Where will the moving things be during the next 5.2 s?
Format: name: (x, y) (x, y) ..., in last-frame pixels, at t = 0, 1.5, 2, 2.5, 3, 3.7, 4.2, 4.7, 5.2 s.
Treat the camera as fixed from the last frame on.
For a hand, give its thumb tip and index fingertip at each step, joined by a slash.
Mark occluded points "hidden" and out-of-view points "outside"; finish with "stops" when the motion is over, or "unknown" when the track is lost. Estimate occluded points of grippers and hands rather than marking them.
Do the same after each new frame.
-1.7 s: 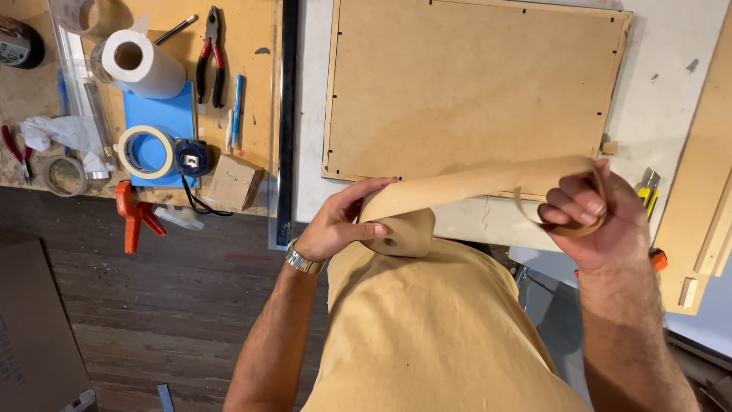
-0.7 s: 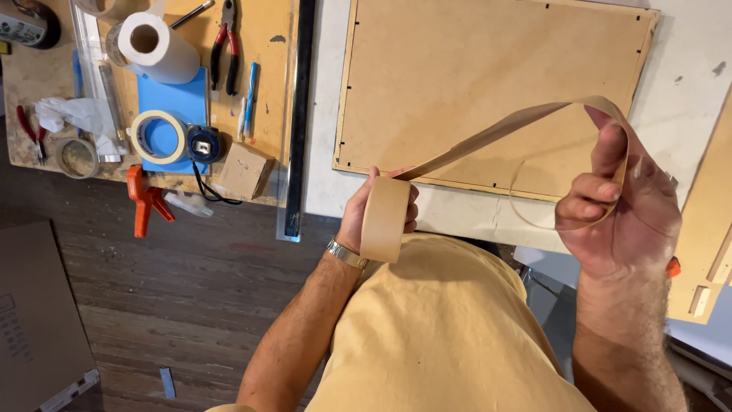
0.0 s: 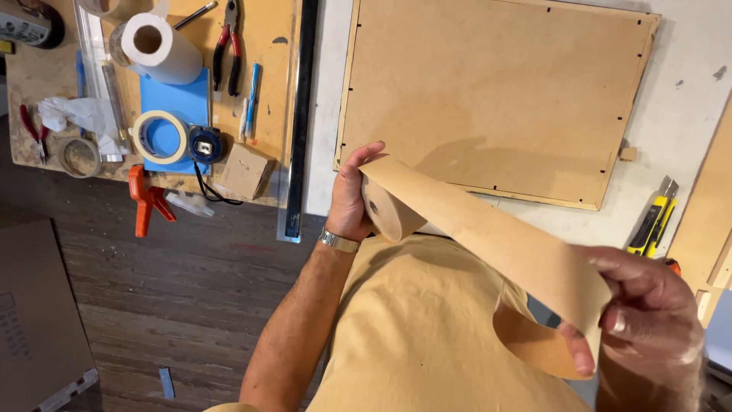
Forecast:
roll of brown paper tape: (391, 211) (402, 250) (403, 224) (425, 217) (433, 220) (442, 222) (441, 227) (440, 229) (448, 230)
left hand: (346, 167)/(378, 147) (402, 216)/(415, 210) (413, 228)/(411, 178) (437, 230)/(430, 185) (432, 248)/(433, 189) (480, 222)/(478, 210) (478, 213)/(473, 198) (472, 218)/(467, 202) (481, 215)/(473, 198)
right hand: (608, 326)/(570, 255) (516, 179)/(640, 115) (544, 243)/(530, 187) (503, 235)/(496, 209) (503, 213)/(499, 211) (476, 203)/(475, 188) (497, 193)/(484, 198) (546, 219)/(563, 168) (480, 235)/(497, 188)

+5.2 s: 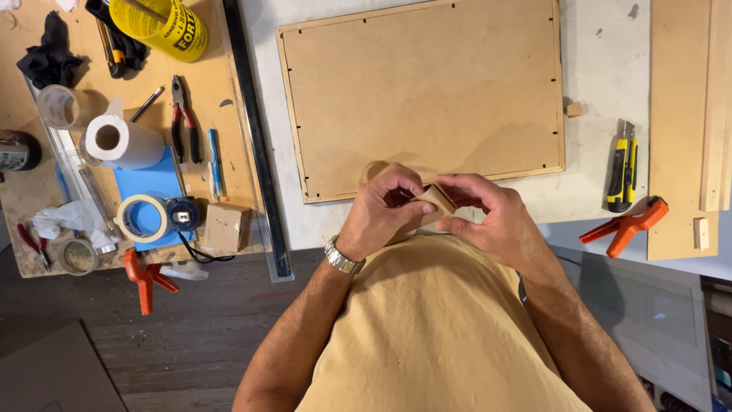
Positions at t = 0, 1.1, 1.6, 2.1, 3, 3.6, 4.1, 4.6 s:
roll of brown paper tape: (406, 231) (396, 221) (394, 221) (397, 221) (402, 216) (408, 206) (408, 216) (412, 217)
left hand: (433, 209)/(422, 195) (422, 191)/(418, 166) (422, 186)/(398, 182) (416, 170)/(407, 154) (418, 191)/(418, 162) (426, 215)/(424, 164) (423, 200)/(418, 173) (427, 201)/(421, 186)
right hand: (434, 227)/(439, 179) (448, 178)/(456, 148) (421, 201)/(425, 185) (429, 185)/(428, 182) (445, 173)/(447, 172) (450, 170)/(452, 171) stops

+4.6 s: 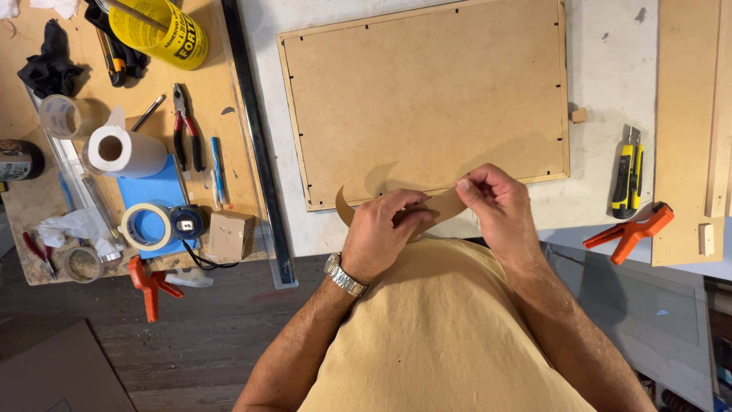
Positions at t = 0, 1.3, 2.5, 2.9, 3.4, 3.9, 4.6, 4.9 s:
roll of brown paper tape: (416, 229) (403, 218) (383, 244) (387, 238) (389, 235) (391, 238) (406, 223) (409, 225)
yellow and black utility knife: (627, 174) (586, 180) (464, 271) (473, 267) (479, 268) (682, 182) (614, 186) (614, 186)
curled strip of brown paper tape: hidden hidden hidden hidden hidden hidden (430, 196) (421, 210)
left hand: (431, 214)/(425, 198) (420, 226)/(407, 179) (393, 198)/(414, 159) (417, 211)/(414, 202) (423, 218)/(416, 217) (404, 220)/(380, 214) (430, 241)/(434, 179) (448, 249)/(431, 164)
right hand: (460, 180)/(460, 185) (600, 171)/(583, 177) (474, 270)/(435, 278) (483, 266)/(445, 277) (488, 266)/(456, 288) (674, 183)/(645, 175) (436, 218)/(432, 166) (422, 230)/(418, 179)

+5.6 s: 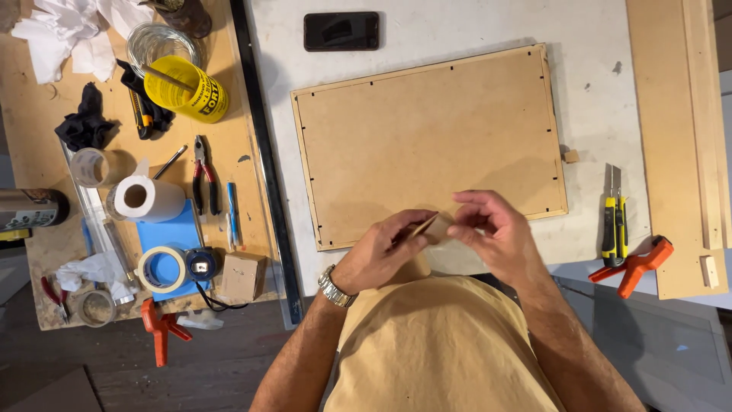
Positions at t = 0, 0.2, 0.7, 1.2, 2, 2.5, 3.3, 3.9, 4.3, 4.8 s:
roll of brown paper tape: (412, 267) (406, 265) (401, 266) (408, 266) (418, 270) (433, 266) (406, 273) (505, 223) (537, 179) (548, 172)
curled strip of brown paper tape: (439, 228) (460, 234) (574, 278) hidden hidden hidden hidden hidden hidden hidden
left hand: (425, 238)/(433, 209) (407, 223)/(425, 204) (412, 218)/(409, 206) (415, 217)/(419, 198) (436, 215)/(436, 216) (460, 225)/(465, 222) (394, 287)/(395, 253) (483, 195)/(488, 173) (507, 159)/(512, 166) (525, 148)/(523, 165)
right hand: (450, 232)/(456, 199) (493, 220)/(493, 199) (593, 318)/(584, 319) (531, 310)/(542, 319) (471, 250)/(467, 238) (456, 235)/(459, 228) (526, 222)/(522, 213) (619, 176)/(618, 171) (636, 145)/(654, 141) (629, 187)/(671, 169)

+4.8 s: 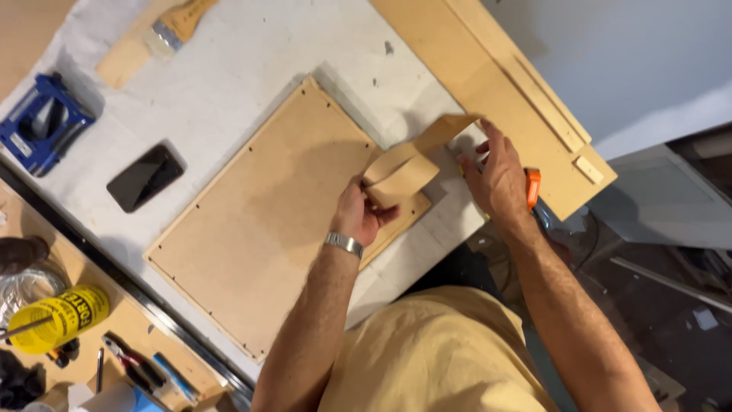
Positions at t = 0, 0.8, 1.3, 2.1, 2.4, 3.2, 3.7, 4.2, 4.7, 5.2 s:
roll of brown paper tape: (399, 175) (419, 169) (441, 160) (428, 184) (406, 161) (417, 168) (433, 144) (440, 143) (425, 141) (430, 133)
yellow and black utility knife: (469, 174) (469, 174) (469, 174) (469, 174) (469, 174) (469, 174) (469, 174) (471, 163) (473, 172) (485, 171)
left hand: (363, 171)/(376, 180) (384, 155)/(388, 156) (412, 146)/(412, 125) (408, 191)/(391, 170) (384, 167)/(377, 147) (382, 169)/(392, 163) (404, 127)/(388, 140) (469, 112)/(478, 105) (442, 107)/(440, 113) (438, 97)/(454, 111)
right hand: (460, 160)/(483, 123) (443, 133)/(444, 113) (463, 115)/(460, 111) (465, 110)/(459, 126) (471, 86)/(476, 105) (469, 80)/(473, 70) (474, 79)/(487, 63) (471, 167)/(486, 150) (472, 186)/(486, 160) (491, 185)/(498, 155)

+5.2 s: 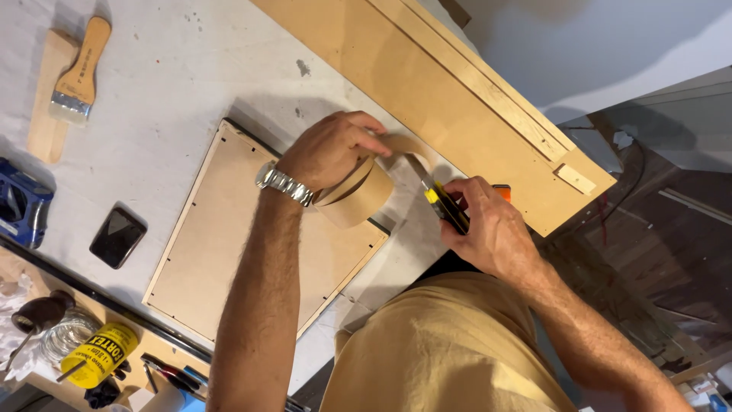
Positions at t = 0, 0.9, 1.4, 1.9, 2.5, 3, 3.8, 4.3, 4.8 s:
roll of brown paper tape: (356, 192) (366, 186) (365, 187) (365, 186) (363, 178) (364, 188) (366, 309) (340, 322) (291, 322)
yellow and black utility knife: (441, 203) (486, 144) (467, 128) (458, 113) (492, 120) (496, 138) stops
left hand: (359, 147)/(384, 156) (407, 101)/(418, 67) (406, 83)/(419, 61) (405, 84)/(419, 59) (391, 77)/(390, 46) (359, 211)/(340, 165) (321, 283)/(303, 247) (287, 377)/(232, 351) (271, 371)/(274, 382)
right hand: (443, 229)/(450, 191) (483, 161)/(488, 122) (465, 142)/(471, 105) (458, 129)/(463, 90) (485, 137)/(502, 103) (402, 218)/(413, 190) (393, 342)/(373, 298) (354, 345)/(346, 304) (319, 319)/(297, 289)

